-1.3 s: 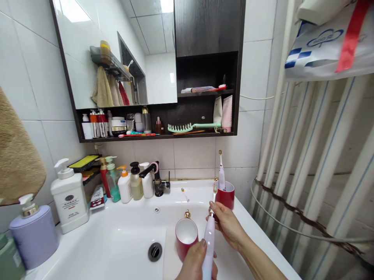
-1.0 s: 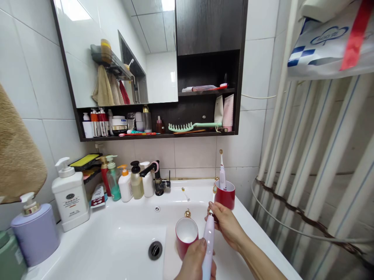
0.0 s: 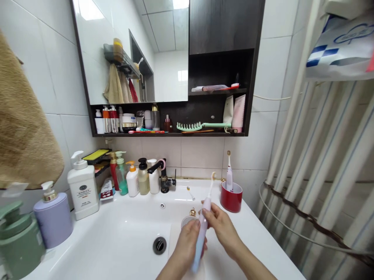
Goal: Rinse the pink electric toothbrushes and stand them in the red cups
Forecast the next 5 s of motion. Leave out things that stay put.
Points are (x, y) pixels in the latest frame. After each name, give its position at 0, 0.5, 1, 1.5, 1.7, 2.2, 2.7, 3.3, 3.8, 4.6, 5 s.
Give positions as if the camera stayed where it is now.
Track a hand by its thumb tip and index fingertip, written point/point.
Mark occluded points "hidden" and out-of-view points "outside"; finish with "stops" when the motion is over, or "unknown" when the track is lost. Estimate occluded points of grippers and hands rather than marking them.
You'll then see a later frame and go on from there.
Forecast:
pink and blue electric toothbrush handle: (202, 233) (193, 218) (206, 191) (211, 178) stops
pink Hello Kitty electric toothbrush handle: (230, 181) (230, 181) (230, 181) (230, 181) (230, 181) (230, 181) (230, 181) (243, 211) (190, 219) (210, 253) (211, 252)
red cup with gold ornament: (188, 225) (198, 242) (213, 204) (217, 190) (217, 191) (212, 191) stops
red cup with gold ornament: (231, 197) (231, 197) (231, 197) (231, 197) (231, 197) (231, 197) (234, 197) (235, 226) (191, 249) (186, 232) (186, 232)
white toothbrush head: (211, 184) (192, 187) (203, 161) (209, 156) stops
white toothbrush head: (229, 159) (229, 159) (229, 159) (229, 159) (229, 159) (229, 159) (229, 159) (245, 175) (192, 190) (212, 198) (216, 200)
left hand: (197, 217)/(205, 229) (193, 248)/(198, 244) (211, 208)/(213, 206) (221, 190)/(219, 186) (215, 192)/(216, 183) (236, 203)/(207, 170) (199, 190)/(211, 222) (200, 227)/(202, 238) (196, 218)/(193, 210) (208, 233)/(216, 243) (207, 232)/(216, 247)
right hand: (205, 206)/(202, 204) (191, 209)/(189, 210) (221, 216)/(217, 204) (230, 213)/(224, 201) (232, 211)/(229, 197) (230, 203)/(236, 176) (229, 186)/(230, 200) (238, 229)/(237, 227) (193, 251)/(187, 242) (212, 208)/(205, 210) (216, 207)/(211, 210)

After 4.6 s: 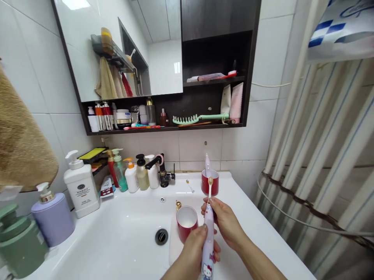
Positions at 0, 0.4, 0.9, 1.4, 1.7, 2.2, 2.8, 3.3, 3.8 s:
pink Hello Kitty electric toothbrush handle: (208, 242) (210, 241) (211, 241) (199, 234) (194, 223) (193, 220) (213, 237) stops
white toothbrush head: (190, 185) (190, 185) (190, 185) (190, 185) (190, 185) (190, 185) (223, 196) (223, 197) (220, 195)
white toothbrush head: (210, 190) (213, 191) (214, 191) (204, 198) (187, 184) (183, 186) stops
left hand: (206, 224)/(214, 232) (205, 223)/(215, 236) (206, 225)/(215, 238) (194, 215)/(203, 227) (188, 212)/(198, 222) (187, 210)/(197, 220) (208, 229)/(216, 243) (211, 229)/(217, 244) (208, 227)/(218, 244)
right hand: (210, 199)/(203, 202) (213, 198)/(208, 202) (212, 198)/(209, 202) (205, 199)/(204, 199) (188, 189)/(188, 192) (188, 184)/(189, 183) (219, 197)/(221, 205) (219, 198)/(223, 207) (216, 199)/(217, 210)

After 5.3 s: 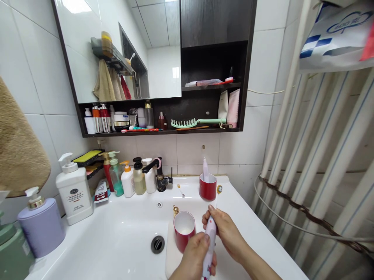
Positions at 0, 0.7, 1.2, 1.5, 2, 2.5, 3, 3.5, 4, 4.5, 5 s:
pink and blue electric toothbrush handle: (206, 172) (206, 172) (206, 172) (206, 172) (206, 172) (206, 172) (204, 195) (202, 212) (208, 237) (210, 242) (210, 240)
pink Hello Kitty electric toothbrush handle: (209, 246) (196, 237) (185, 216) (193, 213) (231, 192) (226, 176) stops
red cup with gold ornament: (207, 187) (207, 187) (207, 187) (207, 187) (207, 187) (207, 187) (204, 208) (191, 238) (188, 232) stops
red cup with gold ornament: (185, 231) (185, 231) (186, 235) (196, 238) (238, 216) (232, 194) (229, 191) stops
white toothbrush head: (204, 152) (204, 152) (204, 152) (204, 152) (204, 152) (204, 152) (206, 168) (217, 176) (212, 185) (216, 192) (218, 194)
white toothbrush head: (217, 198) (203, 187) (184, 185) (191, 182) (231, 163) (226, 155) stops
left hand: (207, 233)/(212, 245) (193, 219)/(200, 228) (185, 245)/(190, 238) (194, 241)/(199, 238) (240, 211)/(244, 214) (229, 188)/(231, 184) (203, 214)/(207, 214) (185, 251)/(193, 244) (201, 224)/(216, 242) (201, 229)/(215, 250) (209, 233)/(213, 248)
right hand: (211, 205)/(206, 217) (198, 206)/(193, 205) (182, 200)/(181, 204) (193, 202)/(190, 199) (246, 199)/(242, 193) (240, 183)/(237, 179) (212, 189)/(211, 182) (204, 197)/(204, 193) (215, 200)/(206, 199) (215, 200)/(211, 204) (216, 200)/(213, 204)

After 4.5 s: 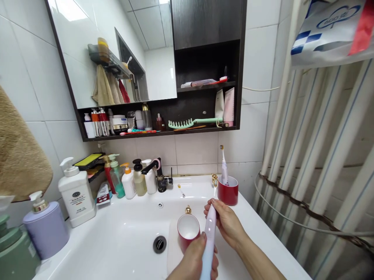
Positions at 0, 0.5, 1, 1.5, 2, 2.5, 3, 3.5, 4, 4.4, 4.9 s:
pink and blue electric toothbrush handle: (209, 241) (210, 239) (212, 240) (219, 246) (191, 222) (190, 220) (215, 240) (214, 243) (210, 240) (210, 238) (195, 225)
white toothbrush head: (214, 191) (216, 193) (220, 193) (242, 186) (187, 188) stops
white toothbrush head: (181, 191) (181, 191) (181, 191) (181, 191) (181, 191) (178, 189) (223, 194) (221, 194) (215, 192) (213, 191) (202, 178)
left hand: (199, 228)/(214, 248) (206, 232)/(212, 247) (209, 233)/(214, 250) (210, 237)/(213, 254) (183, 215)/(196, 229) (183, 213)/(194, 227) (207, 238)/(214, 255) (208, 238)/(217, 256) (203, 232)/(213, 249) (203, 231)/(213, 247) (187, 215)/(194, 222)
right hand: (212, 199)/(209, 203) (213, 199)/(211, 203) (215, 199)/(213, 202) (227, 195)/(225, 197) (188, 192)/(188, 193) (179, 188)/(179, 189) (218, 196)/(221, 201) (216, 197)/(219, 204) (213, 198)/(210, 204) (211, 199)/(209, 206) (194, 206)/(192, 203)

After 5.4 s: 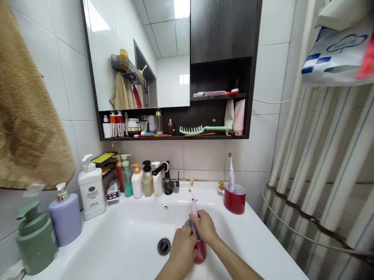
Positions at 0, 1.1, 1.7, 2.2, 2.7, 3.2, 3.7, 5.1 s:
pink and blue electric toothbrush handle: (195, 220) (209, 178) stops
pink Hello Kitty electric toothbrush handle: (232, 183) (232, 183) (232, 183) (232, 183) (233, 184) (213, 210) (176, 203) (215, 256)
red cup with gold ornament: (198, 244) (214, 191) (210, 190) stops
red cup with gold ornament: (234, 199) (234, 199) (234, 199) (234, 199) (235, 200) (211, 236) (190, 235) (188, 226)
white toothbrush head: (231, 161) (231, 161) (231, 161) (231, 161) (233, 162) (214, 181) (167, 172) (222, 203)
white toothbrush head: (192, 190) (205, 158) stops
left hand: (193, 250)/(198, 244) (215, 194)/(218, 188) (223, 203)/(198, 173) (190, 180)/(207, 207) (204, 213)/(212, 233) (209, 222)/(204, 211) (179, 201)/(175, 195) (210, 232)/(222, 252)
right hand: (191, 213)/(192, 219) (232, 218)/(226, 207) (225, 201)/(229, 174) (230, 184)/(231, 207) (236, 199)/(236, 199) (214, 242)/(210, 237) (189, 237)/(192, 238) (218, 209)/(217, 211)

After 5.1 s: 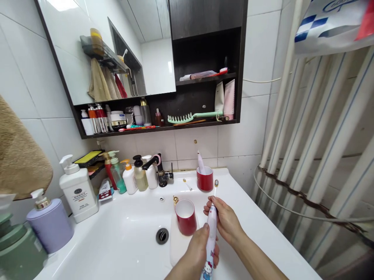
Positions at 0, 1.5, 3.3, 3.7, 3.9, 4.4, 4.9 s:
pink Hello Kitty electric toothbrush handle: (210, 241) (192, 218) (195, 223) (192, 218) (193, 227) (206, 232) (218, 240)
white toothbrush head: (187, 184) (187, 184) (187, 184) (187, 184) (208, 227) (219, 193) (222, 194)
white toothbrush head: (216, 191) (180, 183) hidden (186, 183) stops
left hand: (203, 221)/(216, 238) (184, 208)/(196, 218) (188, 208)/(198, 219) (185, 207)/(197, 216) (187, 208)/(197, 217) (199, 217)/(213, 230) (213, 230)/(224, 244)
right hand: (211, 197)/(210, 199) (183, 184)/(184, 184) (199, 204)/(198, 209) (189, 190)/(190, 199) (195, 213)/(195, 222) (218, 197)/(216, 198) (219, 195)/(223, 202)

